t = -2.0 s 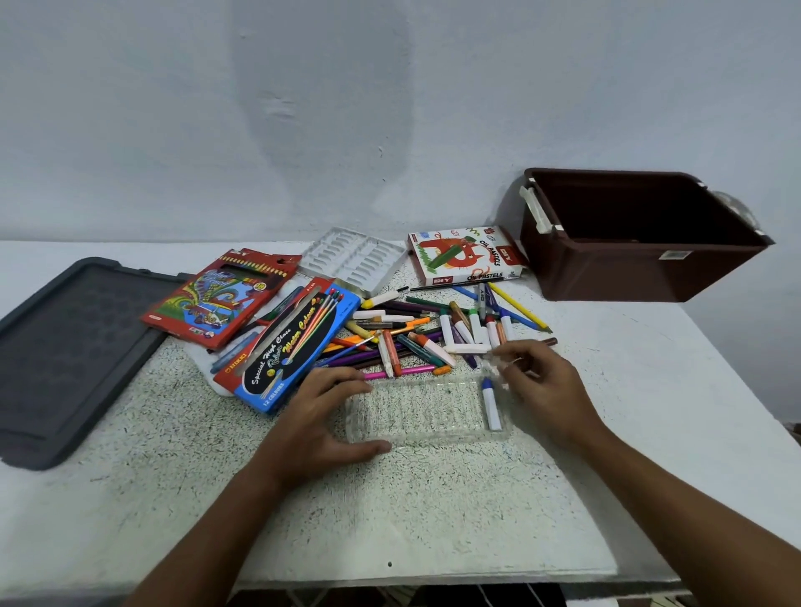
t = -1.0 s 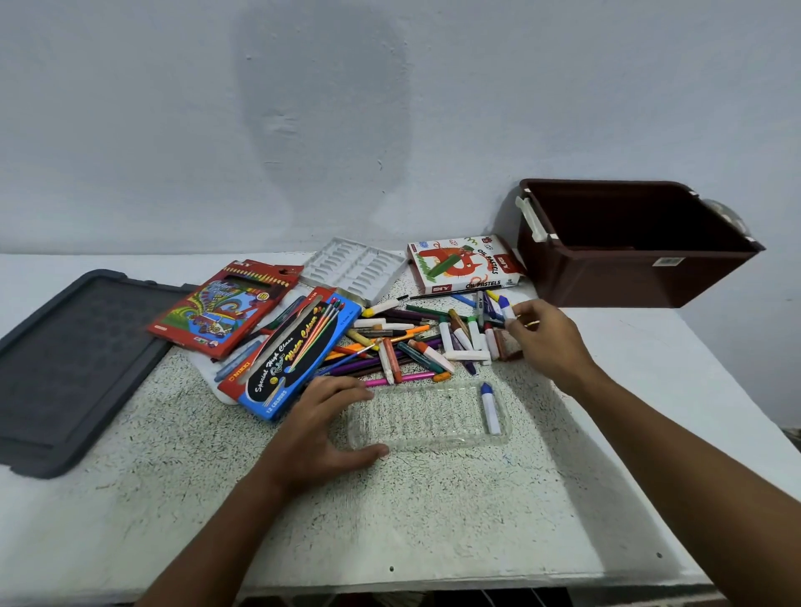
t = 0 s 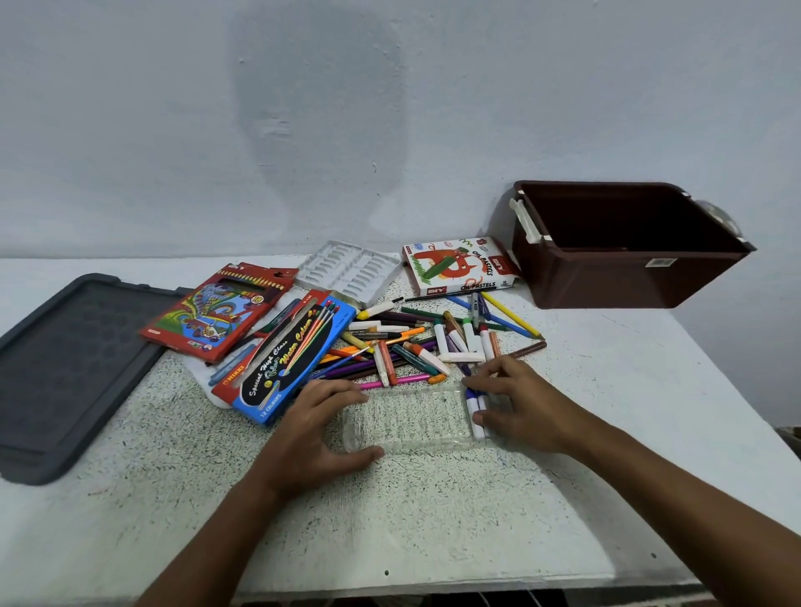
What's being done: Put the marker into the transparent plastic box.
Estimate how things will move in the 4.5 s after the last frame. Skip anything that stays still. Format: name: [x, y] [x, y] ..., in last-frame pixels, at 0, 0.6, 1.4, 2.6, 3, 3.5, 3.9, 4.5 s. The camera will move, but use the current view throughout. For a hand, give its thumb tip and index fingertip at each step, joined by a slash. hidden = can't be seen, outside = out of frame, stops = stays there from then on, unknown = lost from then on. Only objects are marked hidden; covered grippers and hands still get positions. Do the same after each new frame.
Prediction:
white marker with red cap: [486, 342] [486, 345] hidden [462, 405] [464, 417] stops
all-white marker: [462, 358] [462, 358] [462, 358] [462, 358] [462, 358] [454, 357] [453, 357] [449, 342]
right hand: [470, 411]/[460, 377] [484, 329]/[485, 317] [478, 329]/[480, 316] [464, 390]/[449, 371] [461, 404]/[448, 385] [462, 351]/[457, 340] [456, 363]/[451, 348] [435, 344]/[438, 311]

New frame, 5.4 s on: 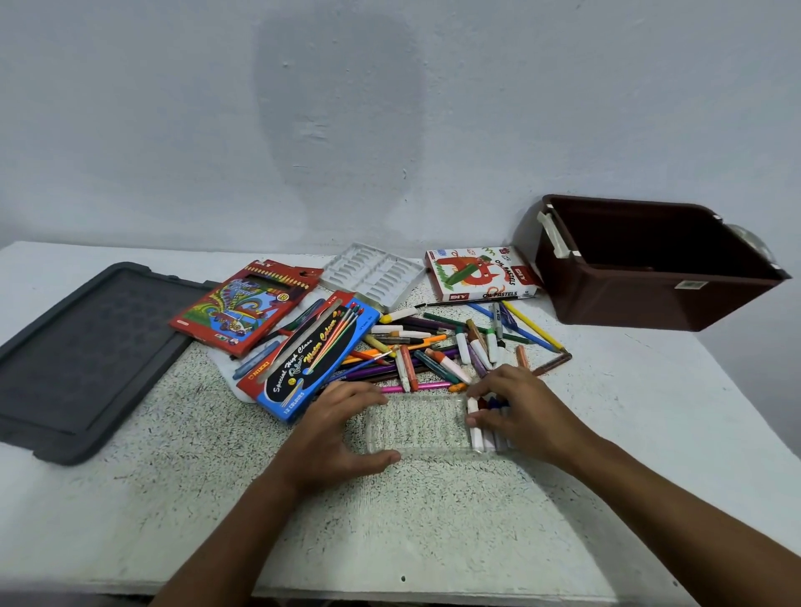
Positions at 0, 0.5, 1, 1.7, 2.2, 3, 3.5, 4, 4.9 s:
white marker with orange-red cap: [451, 367] [451, 367] [447, 359] [465, 355] [469, 412] [471, 425] stops
white marker with dark green cap: [463, 348] [463, 348] [463, 348] [463, 348] [463, 348] [463, 348] [461, 340] [461, 334] [458, 403]
right hand: [463, 418]/[463, 396] [461, 403]/[470, 398] [439, 357]/[437, 343] [448, 346]/[454, 328] [447, 399]/[455, 378] [452, 388]/[460, 387] [456, 335]/[461, 329] [454, 337]/[466, 331] [444, 395]/[443, 367]

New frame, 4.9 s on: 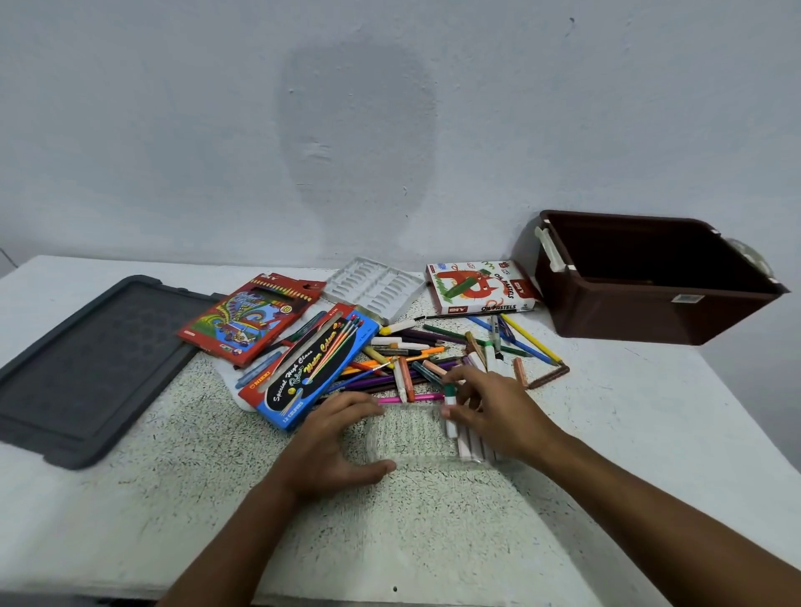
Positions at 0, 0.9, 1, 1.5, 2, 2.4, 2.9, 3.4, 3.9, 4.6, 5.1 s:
white marker with dark green cap: [451, 413] [448, 437] stops
white marker with brown cap: [476, 362] [475, 359] [475, 359] [472, 355] [475, 339] [445, 388] [440, 429] stops
white marker with black cap: hidden hidden hidden hidden hidden hidden [494, 363] [494, 363] [493, 358] [491, 362] [481, 347]
right hand: [439, 406]/[439, 379] [455, 373]/[455, 364] [474, 352]/[470, 342] [467, 350]/[468, 343] [465, 343]/[463, 334] [433, 366]/[442, 358] [425, 409]/[432, 393] [425, 422]/[430, 403] [495, 360]/[497, 349] [492, 370]/[503, 356] [458, 338]/[469, 327]

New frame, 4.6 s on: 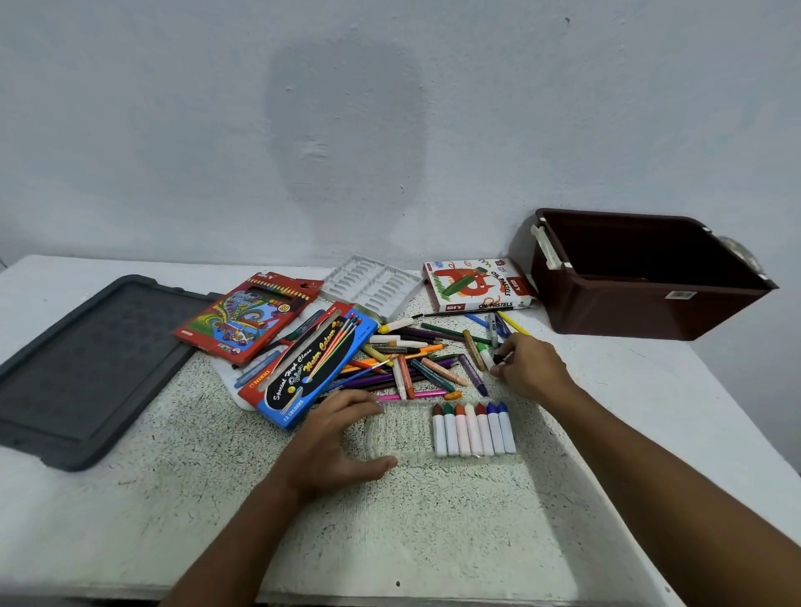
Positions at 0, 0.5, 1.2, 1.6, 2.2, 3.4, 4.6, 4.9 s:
white marker with black cap: [489, 359] [480, 344] [426, 411] [428, 431] stops
white marker with light green cap: [494, 364] [494, 364] [494, 364] [494, 364] [494, 364] [485, 356] [413, 393] [411, 411]
right hand: [490, 367]/[501, 353] [457, 335]/[467, 325] [414, 399]/[413, 377] [409, 417]/[420, 393] [405, 431]/[419, 407] [493, 361]/[493, 344] [412, 384]/[405, 366] [408, 403]/[405, 373]

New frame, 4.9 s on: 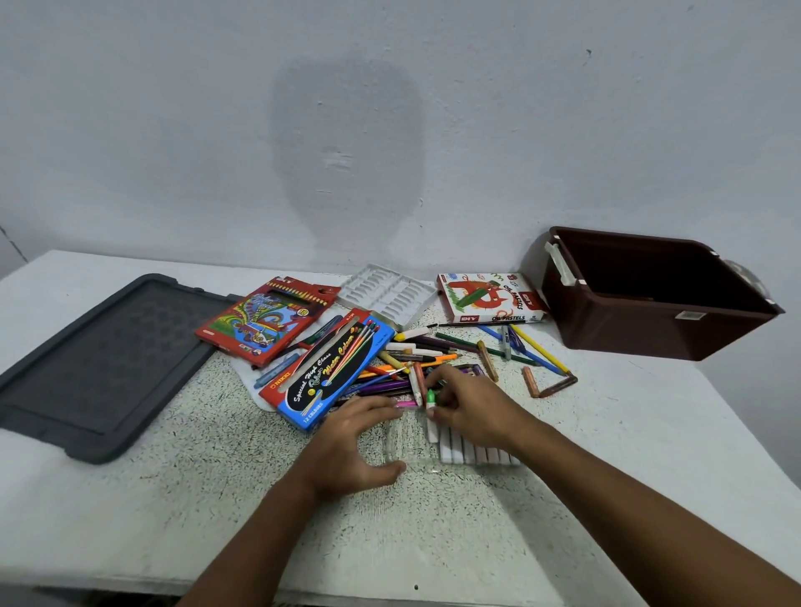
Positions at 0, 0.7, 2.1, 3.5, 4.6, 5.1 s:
white marker with light green cap: [432, 417] [433, 438] [441, 441] stops
white marker with ochre cap: [400, 347] [400, 347] [406, 348] [426, 434] [432, 442] [432, 442]
white marker with yellow cap: [412, 333] [412, 333] [412, 333] [412, 333] [405, 336] [425, 319]
right hand: [426, 410]/[422, 381] [429, 434]/[429, 408] [425, 351]/[419, 337] [414, 426]/[422, 406] [412, 338]/[400, 330] [419, 324]/[419, 310]

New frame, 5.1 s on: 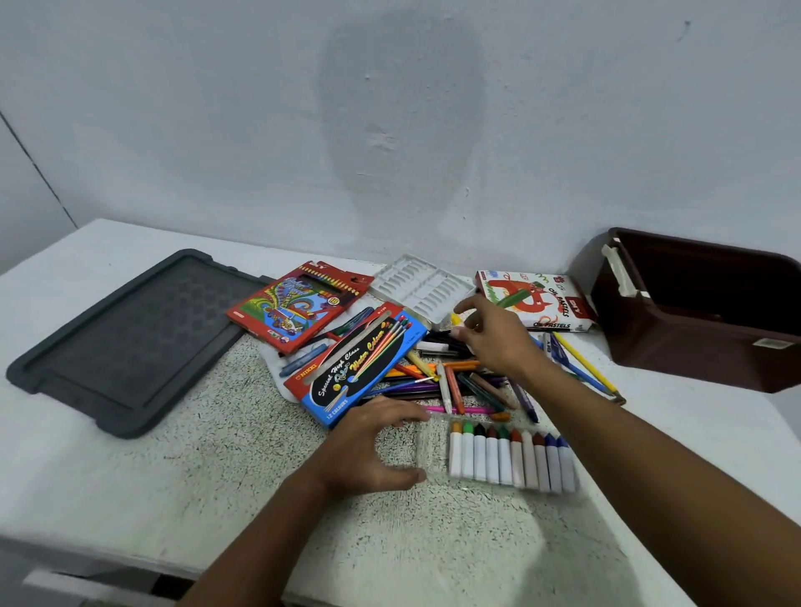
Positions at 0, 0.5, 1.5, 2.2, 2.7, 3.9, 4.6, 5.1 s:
white marker with yellow cap: [461, 320] [458, 406] [448, 449] stops
white marker with yellow-orange cap: [433, 347] [433, 347] [433, 347] [433, 347] [430, 347] [445, 414] [441, 447] [443, 446]
right hand: [454, 325]/[455, 310] [447, 392]/[456, 379] [435, 434]/[442, 412] [449, 344]/[439, 331] [433, 343]/[432, 332] [446, 411]/[436, 386] [439, 436]/[434, 403] [470, 443]/[468, 390]

